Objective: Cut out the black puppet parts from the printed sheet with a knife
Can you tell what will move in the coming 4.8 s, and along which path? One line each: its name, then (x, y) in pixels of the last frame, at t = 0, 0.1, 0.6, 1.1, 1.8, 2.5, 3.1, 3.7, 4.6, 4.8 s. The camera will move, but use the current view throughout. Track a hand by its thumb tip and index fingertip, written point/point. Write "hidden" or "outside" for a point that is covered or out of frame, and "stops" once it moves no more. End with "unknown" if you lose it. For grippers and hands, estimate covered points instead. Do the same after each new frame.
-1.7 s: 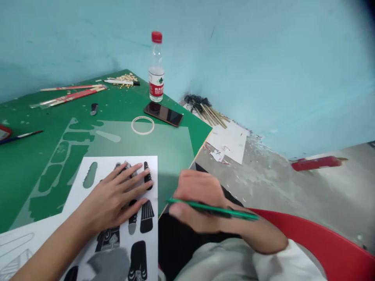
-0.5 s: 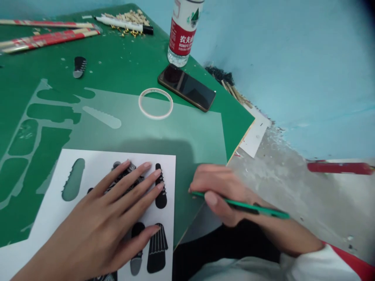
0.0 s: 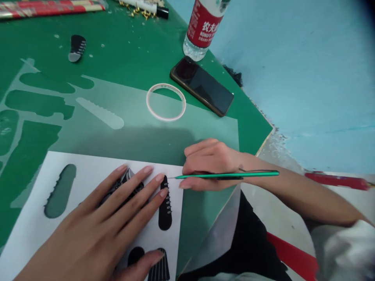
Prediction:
green craft knife: (226, 176) (231, 174) (229, 187) (228, 189) (228, 189) (228, 192) (229, 191) (230, 196) stops
left hand: (161, 251)/(170, 192) (162, 252)/(170, 193) (162, 251)/(170, 193) (162, 251)/(170, 193) (162, 251)/(170, 192) (153, 238)/(169, 193) stops
right hand: (181, 188)/(190, 182) (183, 180)/(200, 184) (175, 179)/(189, 187) (174, 180)/(189, 187) (172, 181)/(188, 187) (175, 180)/(189, 184) (175, 182)/(189, 187) (175, 184)/(192, 191) (176, 183)/(190, 188) (176, 183)/(190, 188)

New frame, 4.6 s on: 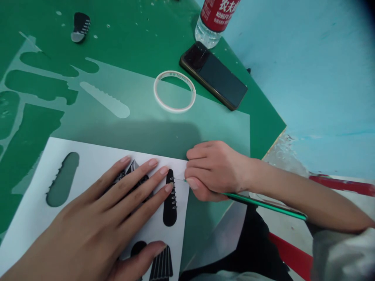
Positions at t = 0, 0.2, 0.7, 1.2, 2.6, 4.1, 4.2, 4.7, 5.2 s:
green craft knife: (240, 198) (240, 198) (272, 188) (209, 195) (209, 220) (216, 221) (220, 218) (216, 213) (214, 216)
white sheet printed with black puppet parts: (108, 227) (108, 227) (105, 253) outside (95, 266) (95, 266) (96, 265) (93, 265) (92, 263)
left hand: (156, 235)/(175, 187) (156, 234)/(175, 187) (157, 224)/(168, 178) (160, 223)/(158, 178) (164, 222)/(155, 174) stops
right hand: (183, 177)/(196, 184) (183, 178)/(197, 184) (207, 162)/(216, 183) (165, 162)/(177, 181) (165, 169)/(177, 197) (168, 169)/(180, 196) (170, 167)/(182, 192) (164, 170)/(180, 194) (162, 171)/(178, 194)

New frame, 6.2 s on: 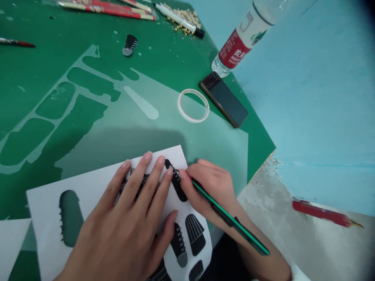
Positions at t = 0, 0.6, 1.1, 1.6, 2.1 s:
green craft knife: (220, 211) (221, 212) (222, 213) (222, 213) (235, 202)
right hand: (181, 170)/(192, 191) (181, 170)/(192, 192) (182, 171)/(193, 194) (182, 172)/(193, 194) (189, 170)/(201, 193)

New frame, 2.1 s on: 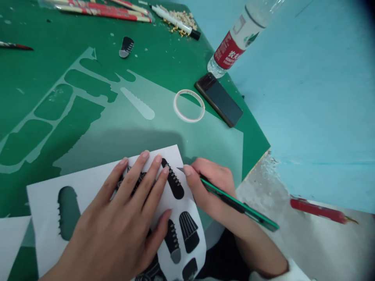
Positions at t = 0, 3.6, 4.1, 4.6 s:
green craft knife: (227, 198) (228, 188) (228, 188) (238, 207)
white sheet printed with black puppet parts: (120, 233) hidden hidden (117, 222)
right hand: (184, 168)/(196, 190) (182, 191)/(194, 186) (184, 188)/(193, 186) (192, 173)/(207, 195)

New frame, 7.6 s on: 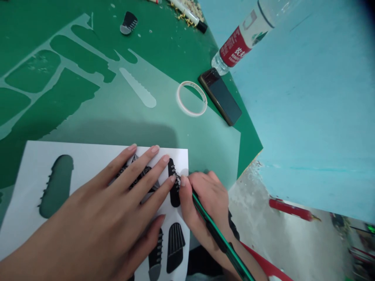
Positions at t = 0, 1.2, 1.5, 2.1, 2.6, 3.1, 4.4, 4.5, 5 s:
green craft knife: (214, 229) (212, 230) (212, 229) (216, 230) (217, 231) (217, 231) (213, 232) (213, 232) (223, 232)

